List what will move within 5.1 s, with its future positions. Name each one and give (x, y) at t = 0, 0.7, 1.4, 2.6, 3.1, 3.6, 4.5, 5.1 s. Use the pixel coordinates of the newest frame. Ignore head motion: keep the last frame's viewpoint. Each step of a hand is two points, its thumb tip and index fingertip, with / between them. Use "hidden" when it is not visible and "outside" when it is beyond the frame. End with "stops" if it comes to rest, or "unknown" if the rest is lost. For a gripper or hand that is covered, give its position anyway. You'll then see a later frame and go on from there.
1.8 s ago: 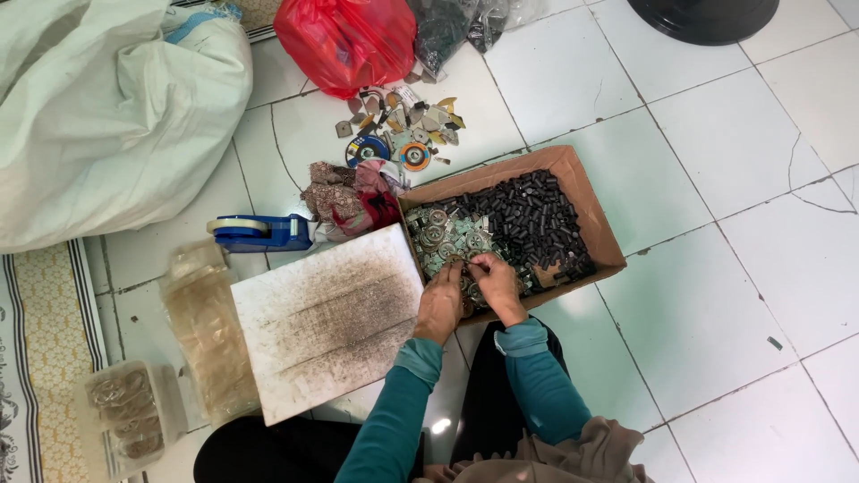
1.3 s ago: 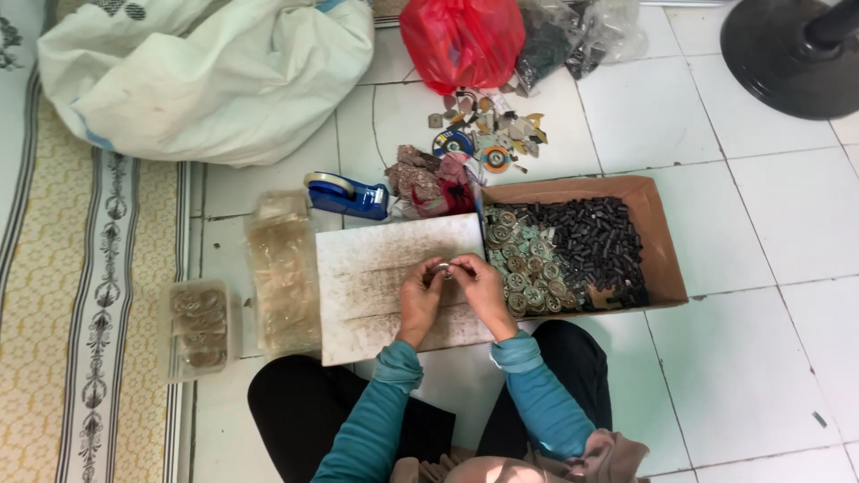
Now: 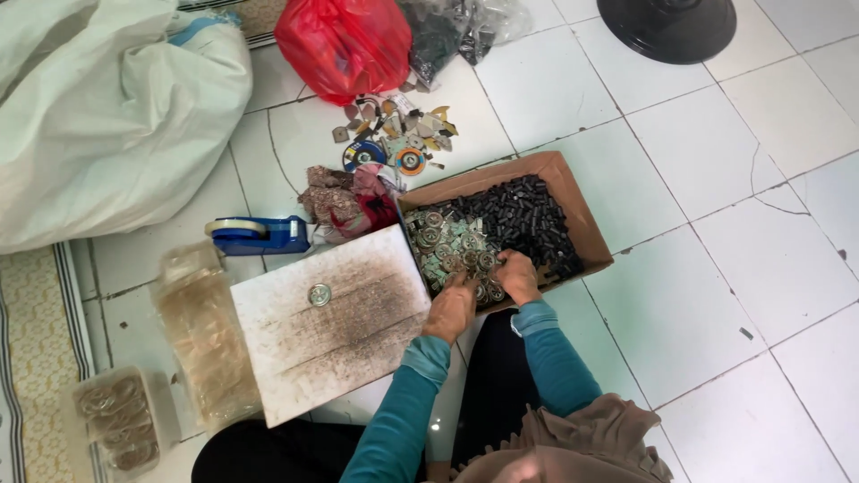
round metal wheel-shaped disc: hidden (479, 278) (476, 276) (335, 312) (334, 311) (334, 306) (327, 310) (327, 310)
left hand: (474, 297)/(478, 284) (469, 297)/(463, 270) (459, 288)/(462, 281) (329, 319)/(326, 319) (327, 317)/(321, 320) (332, 311)/(322, 308) (458, 306)/(455, 297) (459, 294)/(455, 273)
right hand: (495, 267)/(499, 260) (477, 277)/(477, 272) (478, 275)/(476, 268) (344, 311)/(352, 306) (342, 310)/(353, 308) (356, 310)/(356, 303) (474, 281)/(473, 265) (470, 278)/(470, 272)

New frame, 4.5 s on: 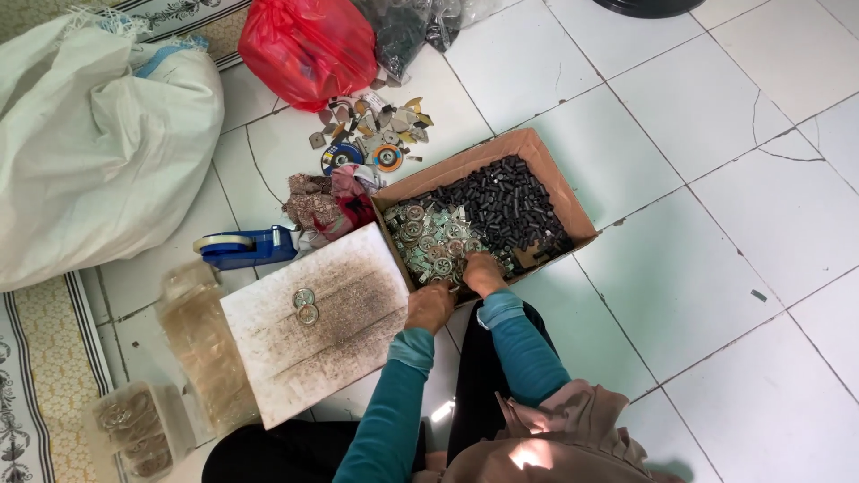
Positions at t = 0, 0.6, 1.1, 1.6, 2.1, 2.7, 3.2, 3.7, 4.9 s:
round metal wheel-shaped disc: hidden (457, 264) (380, 299) (316, 341) (314, 342) (330, 340) stops
round metal wheel-shaped disc: hidden hidden hidden hidden hidden hidden hidden (462, 267) (316, 287)
left hand: (451, 298)/(449, 288) (448, 285)/(444, 264) (379, 307)/(375, 300) (318, 342)/(311, 341) (317, 341)/(296, 335) (428, 282)/(430, 272) (454, 298)/(457, 289) (447, 280)/(440, 260) (314, 296)/(309, 294)
right hand: (469, 270)/(467, 254) (460, 268)/(460, 262) (391, 292)/(393, 284) (329, 332)/(334, 323) (324, 332)/(331, 326) (446, 256)/(447, 250) (474, 275)/(474, 263) (463, 273)/(465, 270) (330, 281)/(329, 275)

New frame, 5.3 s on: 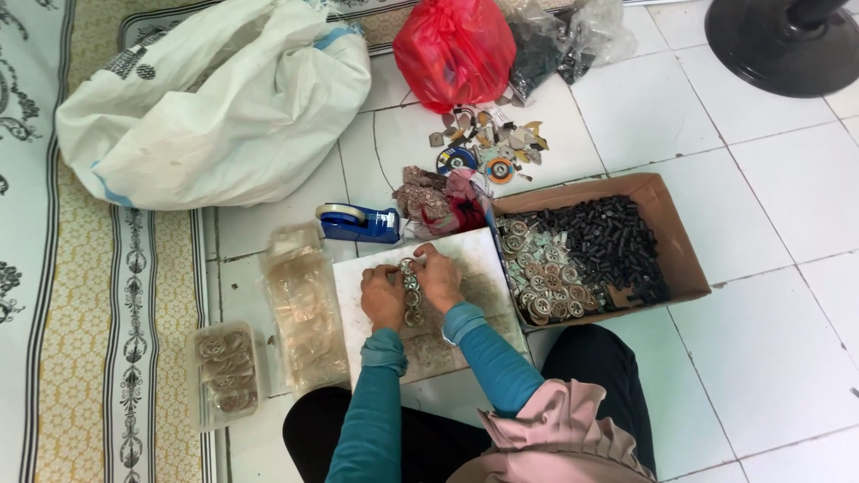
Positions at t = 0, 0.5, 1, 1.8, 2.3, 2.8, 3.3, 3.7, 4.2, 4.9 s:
round metal wheel-shaped disc: hidden hidden (553, 286) (475, 306) (420, 340) stops
left hand: (403, 275)/(395, 273) (518, 271)/(520, 265) (532, 319)/(532, 306) (474, 321)/(466, 294) (424, 347)/(415, 335) (420, 346)/(413, 333) (495, 304)/(500, 290) (533, 308)/(535, 300) (532, 308)/(535, 300) (542, 293)/(536, 292)
right hand: (414, 264)/(419, 259) (536, 258)/(536, 254) (556, 299)/(558, 282) (480, 309)/(481, 304) (422, 339)/(428, 334) (423, 338)/(431, 332) (504, 292)/(503, 287) (560, 276)/(562, 270) (547, 287)/(554, 279) (557, 288)/(556, 285)

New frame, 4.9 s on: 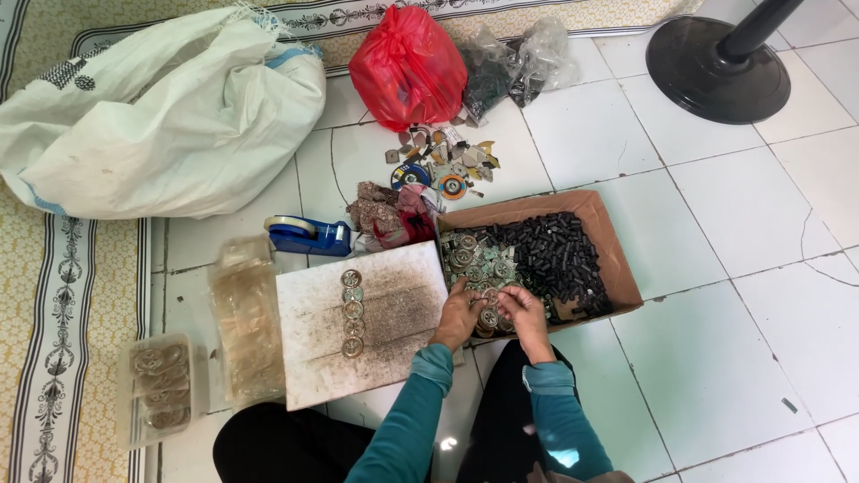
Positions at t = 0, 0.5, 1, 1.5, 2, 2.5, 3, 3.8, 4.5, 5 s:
round metal wheel-shaped disc: (491, 294) (503, 292) (488, 296) (487, 293) (383, 276) (374, 275) stops
round metal wheel-shaped disc: hidden hidden hidden hidden hidden hidden hidden (515, 279) (378, 296) (377, 294)
left hand: (485, 300)/(480, 300) (488, 301)/(479, 302) (479, 296)/(479, 296) (480, 295)/(481, 294) (381, 307)/(374, 294) (386, 309)/(373, 287) (482, 301)/(485, 289) (495, 314)/(503, 308) (383, 324)/(376, 305) (406, 308)/(404, 291)
right hand: (499, 295)/(499, 292) (509, 287)/(508, 285) (494, 298)/(496, 292) (495, 295)/(497, 291) (393, 273)/(393, 270) (382, 272)/(385, 270) (498, 271)/(500, 267) (511, 281)/(516, 274) (386, 294)/(386, 288) (425, 278)/(422, 268)

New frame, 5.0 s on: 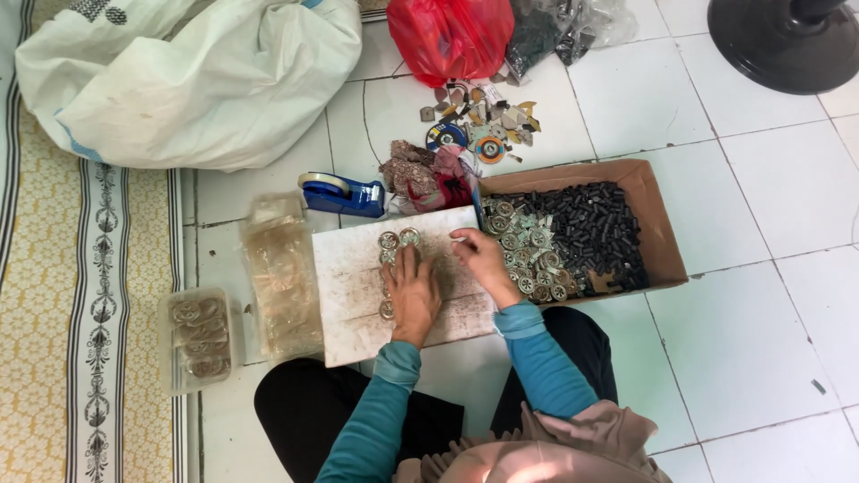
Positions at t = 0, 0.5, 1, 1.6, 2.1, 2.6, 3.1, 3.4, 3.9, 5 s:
round metal wheel-shaped disc: hidden hidden (522, 265) (412, 262) (405, 268) (403, 279) stops
left hand: (435, 275)/(433, 258) (515, 295)/(503, 288) (515, 293)/(515, 266) (412, 295)/(410, 270) (406, 301)/(404, 274) (520, 300)/(516, 284) (514, 307)/(507, 295) (515, 299)/(512, 275) (512, 279)/(510, 269) (519, 285)/(513, 271)
right hand: (454, 246)/(452, 236) (519, 280)/(517, 269) (518, 271)/(520, 266) (414, 267)/(415, 260) (407, 268)/(411, 258) (522, 281)/(519, 270) (526, 286)/(520, 278) (520, 276)/(521, 269) (522, 270)/(521, 261) (522, 269)/(518, 266)

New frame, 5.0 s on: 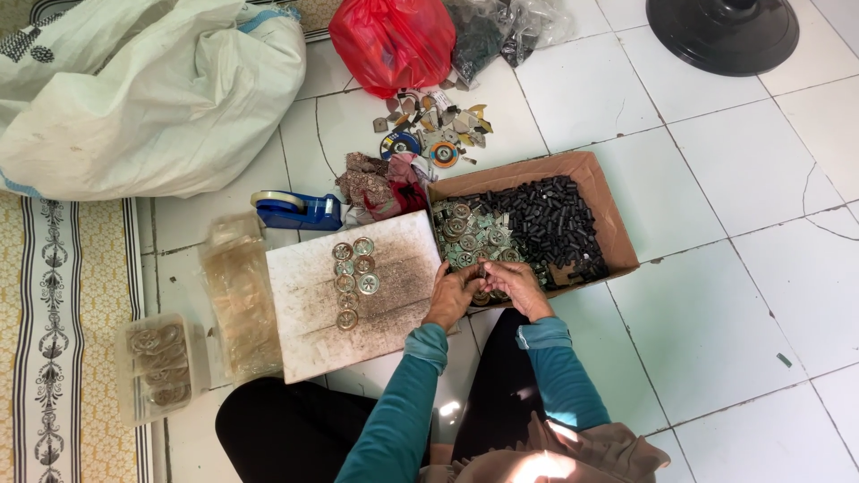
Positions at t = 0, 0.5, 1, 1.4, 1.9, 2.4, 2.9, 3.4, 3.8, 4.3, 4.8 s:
round metal wheel-shaped disc: (481, 272) (480, 272) (393, 295) (367, 301) stops
round metal wheel-shaped disc: hidden hidden hidden hidden hidden hidden (485, 265) (480, 267) (469, 267) (375, 320) (368, 325)
left hand: (483, 280)/(478, 267) (480, 275)/(478, 271) (375, 316)/(378, 299) (358, 331)/(362, 311) (437, 291)/(442, 280) (469, 295)/(468, 296) (472, 279)/(474, 254) (471, 275)/(475, 260) (465, 269)/(463, 266) (367, 334)/(359, 324) (334, 347)/(331, 337)
right hand: (483, 264)/(481, 262) (484, 268)/(481, 260) (397, 294)/(400, 290) (369, 299)/(380, 296) (457, 263)/(461, 259) (485, 285)/(485, 267) (486, 268)/(489, 262) (484, 266)/(486, 262) (476, 265)/(477, 260) (378, 319)/(376, 313) (369, 322)/(374, 314)

